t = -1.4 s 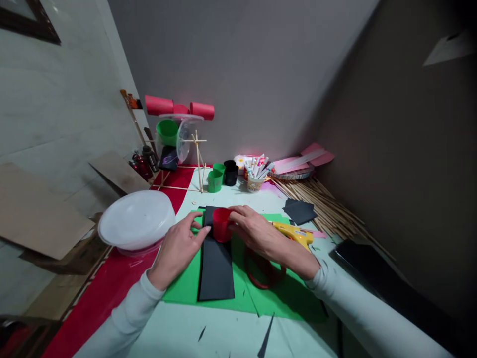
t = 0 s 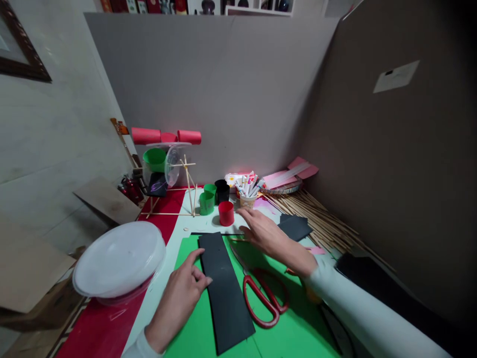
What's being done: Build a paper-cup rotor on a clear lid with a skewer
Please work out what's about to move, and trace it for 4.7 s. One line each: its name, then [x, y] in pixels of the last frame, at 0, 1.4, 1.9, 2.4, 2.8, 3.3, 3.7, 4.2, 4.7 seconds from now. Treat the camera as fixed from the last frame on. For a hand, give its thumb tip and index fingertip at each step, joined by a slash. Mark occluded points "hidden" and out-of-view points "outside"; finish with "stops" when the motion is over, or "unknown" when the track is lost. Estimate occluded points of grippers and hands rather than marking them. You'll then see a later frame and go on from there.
red paper cup: [226, 213] [228, 211] [226, 205] [242, 184] [236, 178] [217, 168] [225, 169] [242, 157] [247, 162]
left hand: [211, 272]/[204, 249] [226, 210]/[222, 208] [223, 206]/[218, 204] [234, 185]/[222, 178] [227, 183]/[219, 175] [208, 171]/[200, 168] [211, 180]/[205, 175] [226, 174]/[219, 171] [241, 180]/[234, 188]
right hand: [237, 231]/[231, 220] [262, 309]/[267, 336] [289, 304]/[266, 318] unknown

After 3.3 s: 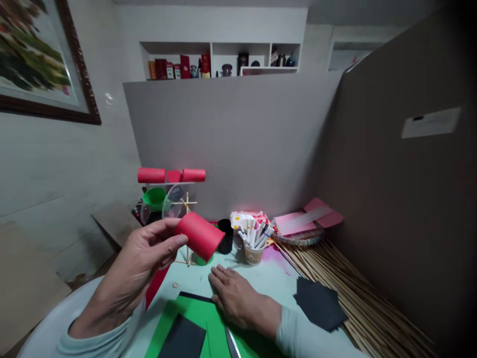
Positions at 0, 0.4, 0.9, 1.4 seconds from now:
red paper cup: [200, 236] [212, 237] [220, 244] [231, 246]
left hand: [192, 236]/[188, 224] [197, 244]/[192, 236] [208, 251]/[199, 246] [229, 258]/[222, 264]

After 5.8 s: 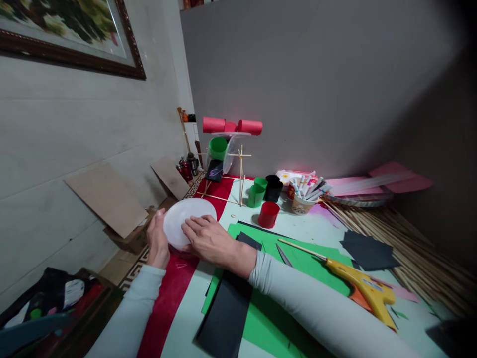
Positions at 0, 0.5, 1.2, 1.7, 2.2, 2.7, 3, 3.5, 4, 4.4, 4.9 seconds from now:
clear round plastic lid: [189, 221] [190, 222] [201, 212] [201, 214] [197, 208] [196, 186] [222, 193] [342, 287] [333, 268] [251, 234] [257, 240]
left hand: [161, 209]/[168, 209] [158, 211]/[171, 213] [180, 199]/[185, 202] [178, 212]/[177, 210] unknown
right hand: [181, 249]/[183, 234] [188, 246]/[188, 237] [199, 233]/[194, 223] [201, 236]/[197, 228] [196, 225]/[197, 217] [198, 199]/[200, 193] [257, 199]/[261, 201] [409, 304]/[391, 301] [414, 284]/[398, 278] [463, 273]/[457, 273] [363, 308]/[370, 297]

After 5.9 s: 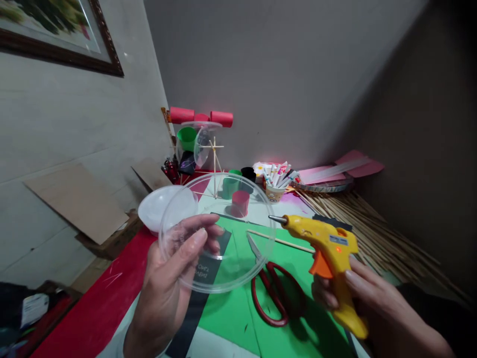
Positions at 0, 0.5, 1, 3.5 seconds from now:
yellow hot glue gun: [328, 251] [353, 257] [385, 265] [374, 343]
clear round plastic lid: [218, 232] [220, 230] [244, 263] [242, 244]
left hand: [208, 227]/[209, 219] [213, 234]/[215, 222] [230, 265]/[241, 244] [249, 265]/[248, 248]

